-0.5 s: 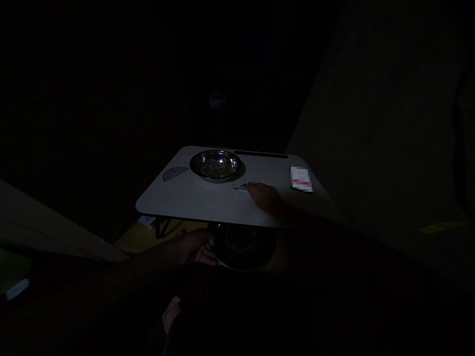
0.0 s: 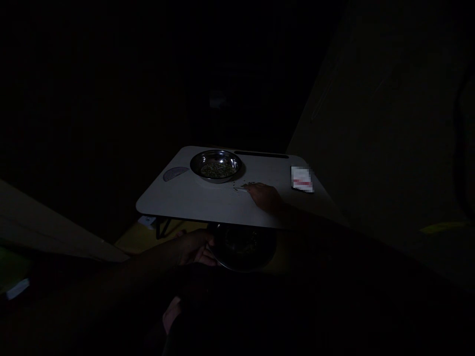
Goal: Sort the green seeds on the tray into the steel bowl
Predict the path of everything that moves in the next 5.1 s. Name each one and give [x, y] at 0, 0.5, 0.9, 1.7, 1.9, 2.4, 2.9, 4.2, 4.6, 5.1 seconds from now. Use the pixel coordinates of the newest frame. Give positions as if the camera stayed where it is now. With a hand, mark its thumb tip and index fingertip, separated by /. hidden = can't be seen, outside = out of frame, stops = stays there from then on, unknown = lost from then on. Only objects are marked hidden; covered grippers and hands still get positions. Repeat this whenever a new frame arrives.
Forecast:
small knife: [245, 189] [244, 190] [245, 191] [247, 197] [246, 197] [238, 194] [251, 189] [247, 192] [244, 194] [241, 206]
right hand: [250, 193]/[244, 187] [253, 193]/[245, 189] [256, 194]/[247, 190] [260, 199]/[249, 196] [258, 199]/[248, 195] [247, 198]/[238, 194] [257, 191]/[249, 185] [256, 193]/[249, 190] [253, 197]/[245, 194] [251, 210]/[242, 207]

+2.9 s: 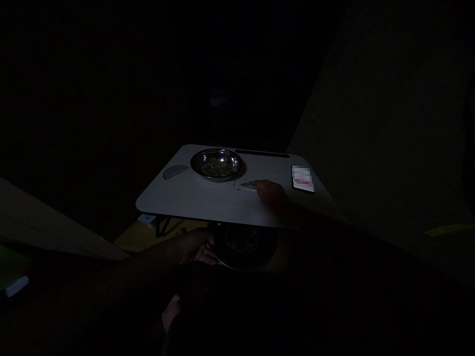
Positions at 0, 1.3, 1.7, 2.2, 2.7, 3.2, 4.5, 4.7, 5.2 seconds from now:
small knife: [252, 188] [248, 191] [244, 194] [241, 205] [247, 199] [252, 194] [243, 190] [243, 189] [247, 189]
right hand: [258, 190]/[250, 184] [256, 192]/[249, 189] [254, 197]/[246, 194] [251, 210]/[242, 206] [243, 230]/[234, 227] [260, 197]/[253, 193] [254, 193]/[246, 189] stops

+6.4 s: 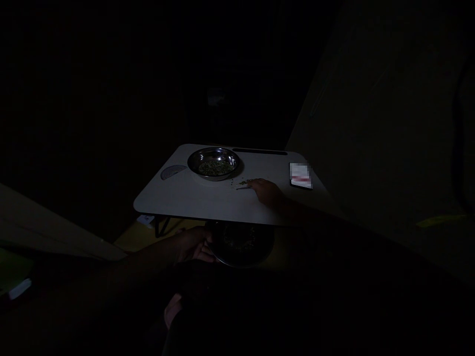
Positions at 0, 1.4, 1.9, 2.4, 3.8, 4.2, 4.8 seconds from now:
dark steel bowl: [240, 243] [246, 245] [249, 246] [246, 244] [246, 244] [249, 244] [251, 246]
small knife: [246, 188] hidden [257, 195] [260, 185] [261, 185] [260, 190] [257, 190]
left hand: [215, 241]/[219, 242] [220, 241]/[224, 243] [223, 241]/[230, 243] [220, 241]/[227, 243] [220, 241]/[228, 242] [223, 241]/[228, 244] [225, 241]/[230, 245]
right hand: [256, 189]/[246, 186] [243, 233]/[235, 228] [264, 199]/[258, 197] [267, 189]/[262, 186] [269, 190]/[263, 186] [271, 196]/[263, 192] [264, 196]/[258, 192]

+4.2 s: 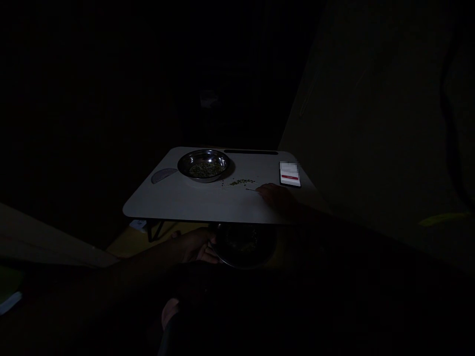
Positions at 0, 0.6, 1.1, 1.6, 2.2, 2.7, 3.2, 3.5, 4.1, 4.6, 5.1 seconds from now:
small knife: [253, 190] [251, 190] [239, 207] [246, 199] [254, 192] [253, 185] [252, 185] [251, 186] [246, 187] [249, 189] [243, 195]
right hand: [264, 195]/[257, 192] [258, 196]/[252, 192] [247, 213]/[240, 210] [246, 233]/[239, 230] [261, 195]/[256, 194] [260, 190]/[256, 187] [259, 189]/[254, 186] [258, 191]/[254, 188] [252, 190]/[248, 187] [256, 193]/[251, 191] [251, 199]/[245, 197]

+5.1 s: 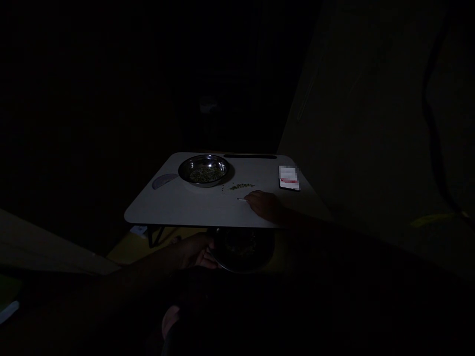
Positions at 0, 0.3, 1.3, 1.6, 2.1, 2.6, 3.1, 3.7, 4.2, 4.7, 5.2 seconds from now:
small knife: [243, 199] [237, 207] [237, 205] [245, 195] [248, 189] [246, 190] [248, 188] [248, 190] [245, 189] stops
right hand: [251, 203]/[245, 201] [245, 213]/[239, 211] [245, 209]/[239, 206] [252, 200]/[247, 197] [255, 194]/[251, 191] [252, 194]/[248, 192] [253, 193]/[249, 190] [253, 193]/[250, 190] [250, 193]/[246, 190] stops

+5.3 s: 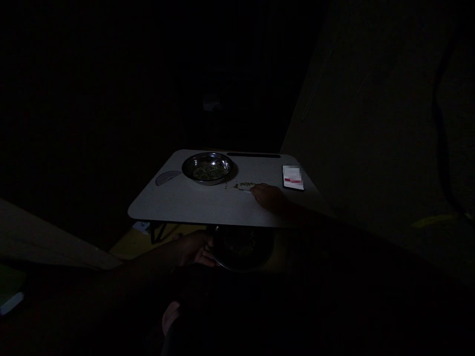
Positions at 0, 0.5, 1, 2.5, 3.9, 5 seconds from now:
small knife: [247, 190] [245, 193] [234, 207] [248, 189] [241, 201] [238, 208]
right hand: [254, 195]/[250, 192] [253, 198]/[248, 195] [244, 213]/[237, 211] [252, 192]/[248, 189] [249, 205]/[244, 203] [248, 214]/[242, 212]

